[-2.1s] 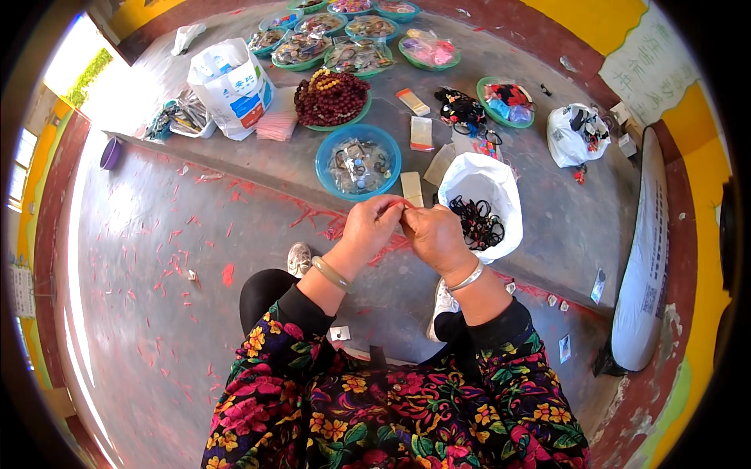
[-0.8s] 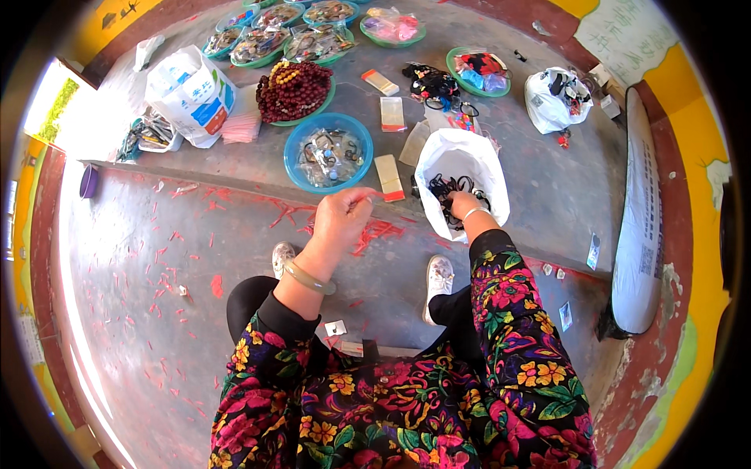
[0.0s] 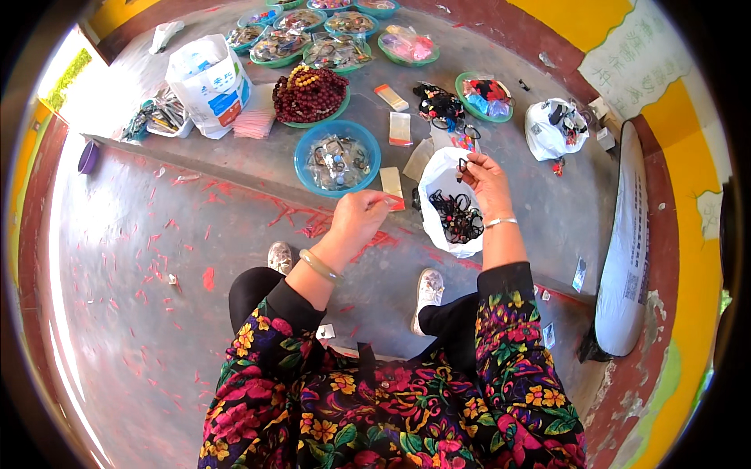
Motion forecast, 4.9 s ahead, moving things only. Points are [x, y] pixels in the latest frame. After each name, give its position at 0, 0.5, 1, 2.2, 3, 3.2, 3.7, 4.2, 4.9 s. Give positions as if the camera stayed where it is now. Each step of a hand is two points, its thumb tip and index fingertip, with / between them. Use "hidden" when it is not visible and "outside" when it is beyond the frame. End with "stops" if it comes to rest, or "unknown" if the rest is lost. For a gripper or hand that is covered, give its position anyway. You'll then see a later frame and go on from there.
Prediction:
black hair tie: [464, 168] [395, 195] [393, 197] [397, 204] [397, 210] [397, 214] [396, 209] [398, 217] [399, 217]
left hand: [385, 204]/[393, 201] [382, 205]/[387, 210] [387, 203]/[388, 211] [389, 207]/[394, 211] [388, 211]/[400, 208] [389, 212]/[402, 210] [386, 204]/[401, 202] [393, 213]/[408, 213] [390, 207]/[405, 206]
right hand: [469, 165]/[467, 159] [403, 193]/[401, 181] [403, 198]/[396, 189] [407, 204]/[402, 191] [408, 212]/[400, 206] [408, 214]/[400, 210] [409, 213]/[402, 201] [406, 225]/[402, 218] [415, 215]/[413, 207]

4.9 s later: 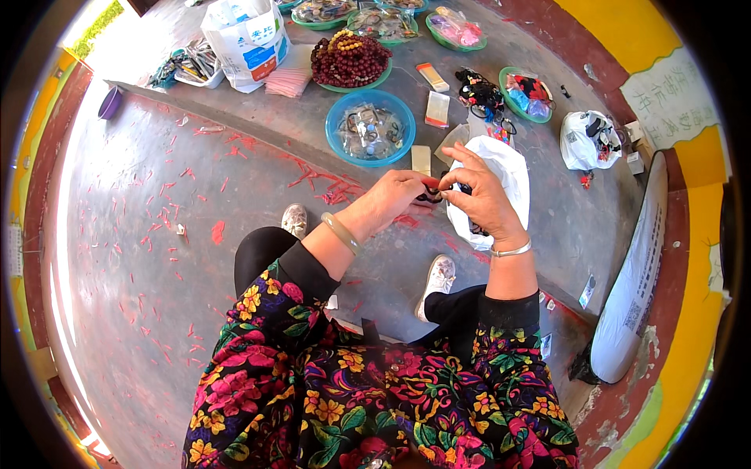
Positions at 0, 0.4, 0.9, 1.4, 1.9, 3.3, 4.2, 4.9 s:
left hand: [422, 183]/[437, 185] [423, 185]/[438, 184] [422, 186]/[436, 184] [422, 185]/[435, 187] [423, 180]/[437, 183] [418, 172]/[431, 171] stops
right hand: [446, 197]/[446, 187] [446, 188]/[446, 182] [441, 197]/[436, 190] [437, 203]/[428, 194] [434, 209]/[425, 200] [451, 174]/[449, 169] [445, 187]/[436, 170] [438, 194]/[434, 183]

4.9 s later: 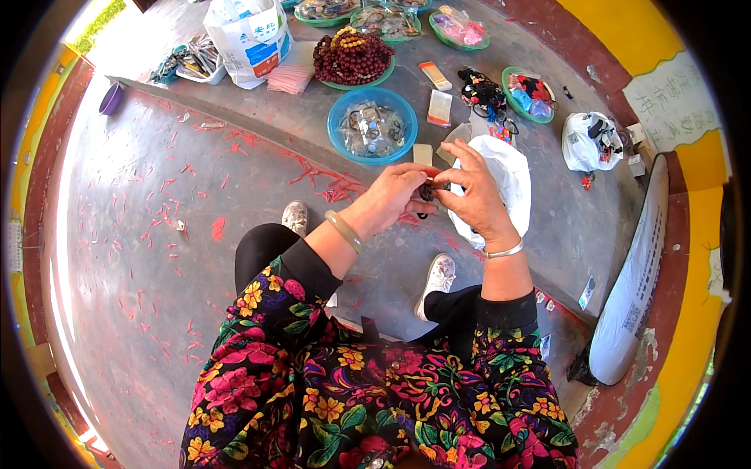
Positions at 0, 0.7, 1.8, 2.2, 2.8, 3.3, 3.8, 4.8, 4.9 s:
black hair tie: [426, 196] [427, 203] [426, 207] [429, 207] [428, 203] [423, 211] [421, 191] [429, 192] [427, 191]
thin red peel-off strip: [429, 172] hidden [430, 173] [435, 180] [433, 175] [435, 177] [425, 160] [428, 154] [425, 152]
left hand: [423, 173]/[437, 173] [427, 178]/[442, 181] [431, 189]/[440, 178] [432, 190]/[441, 186] [431, 181]/[441, 179] [431, 183]/[442, 183] [418, 165]/[428, 162] [422, 159]/[429, 162] [420, 159]/[428, 161]
right hand: [440, 193]/[436, 181] [437, 200]/[435, 191] [440, 191]/[439, 184] [443, 199]/[441, 191] [441, 198]/[438, 188] [439, 199]/[434, 195] [441, 175]/[440, 162] [441, 169]/[440, 167] [439, 173]/[439, 170]

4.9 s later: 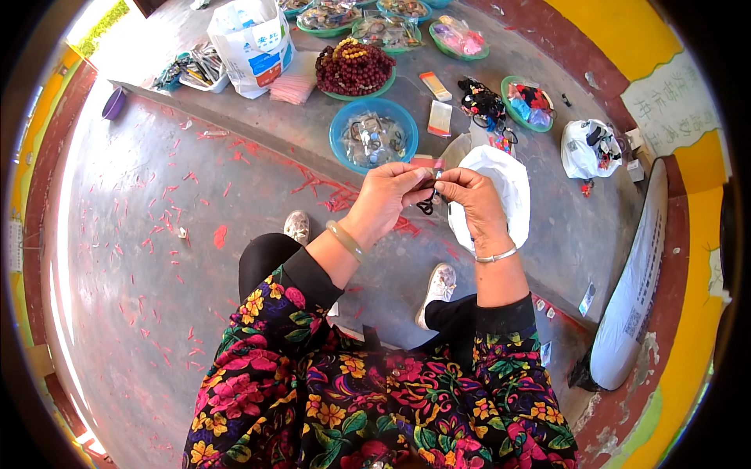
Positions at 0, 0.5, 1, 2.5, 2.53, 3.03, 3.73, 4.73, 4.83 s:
small clear plastic bag: [429, 190] [429, 190] [426, 187] [424, 193] [424, 193] [422, 197] [425, 195] [394, 178] [392, 177]
black hair tie: [428, 202] [430, 203] [427, 198] hidden hidden hidden hidden [395, 184] [393, 183]
thin red peel-off strip: [426, 163] [428, 162] [427, 161] hidden hidden hidden hidden [439, 179] [427, 190]
left hand: [421, 170]/[429, 173] [417, 168]/[426, 169] [417, 165]/[426, 163] [421, 192]/[427, 191] [421, 193]/[427, 192] [418, 201]/[419, 200] [422, 192]/[424, 193] [389, 151]/[397, 152] [386, 149]/[395, 150]

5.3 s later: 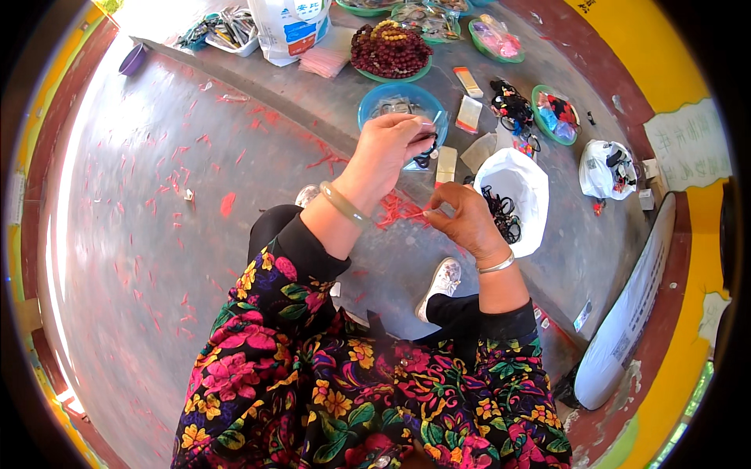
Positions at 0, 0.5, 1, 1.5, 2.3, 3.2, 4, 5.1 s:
small clear plastic bag: [424, 149] [425, 151] [436, 161] [459, 181] [458, 193] [453, 194] [457, 185] [451, 193]
black hair tie: [425, 155] [425, 157] [434, 168] [454, 193] stops
left hand: [420, 119]/[427, 121] [423, 121]/[430, 125] [433, 133]/[442, 138] [456, 164]/[464, 166] [453, 161]/[461, 165] [450, 160]/[455, 165] [455, 159]/[463, 163] [457, 168]/[455, 173]
right hand: [433, 216]/[437, 207] [438, 226]/[441, 213] [471, 176]/[468, 169] [474, 173]/[473, 171] [474, 177]/[472, 166] [471, 182]/[465, 173] [472, 174]/[471, 173] [468, 175]/[463, 173]

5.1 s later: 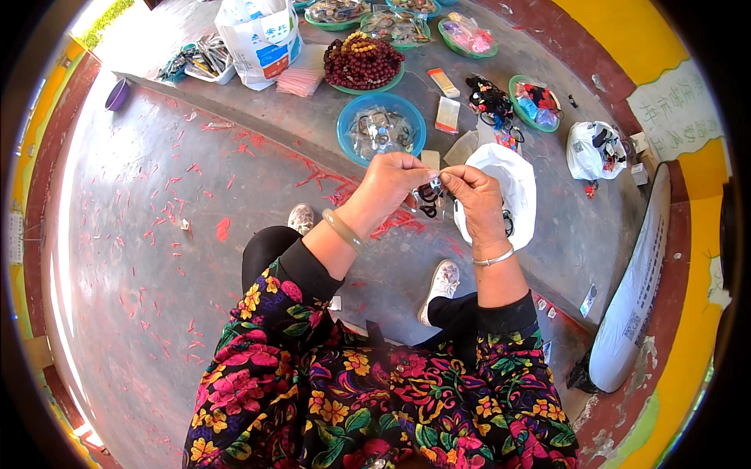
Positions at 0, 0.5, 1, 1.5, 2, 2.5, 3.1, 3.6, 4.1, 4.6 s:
small clear plastic bag: [429, 197] [427, 201] [428, 203] [441, 184] [444, 189] [447, 185] [428, 207] [398, 160] hidden hidden
black hair tie: [429, 199] [426, 203] [428, 205] [438, 185] [444, 184] [448, 180] [428, 208] [398, 161] hidden hidden
left hand: [432, 171]/[432, 177] [429, 173]/[428, 181] [433, 178]/[431, 183] [439, 185]/[437, 185] [437, 197]/[434, 195] [436, 193]/[439, 188] [396, 202]/[396, 195] [407, 250]/[401, 245] [397, 252]/[394, 249] [395, 252]/[395, 250]
right hand: [444, 177]/[440, 175] [442, 181]/[439, 179] [443, 184]/[442, 182] [460, 169]/[456, 167] [460, 174]/[457, 172] [465, 169]/[463, 168] [451, 205]/[450, 203] [416, 165]/[417, 165] [436, 165]/[435, 166] [427, 187]/[444, 189]

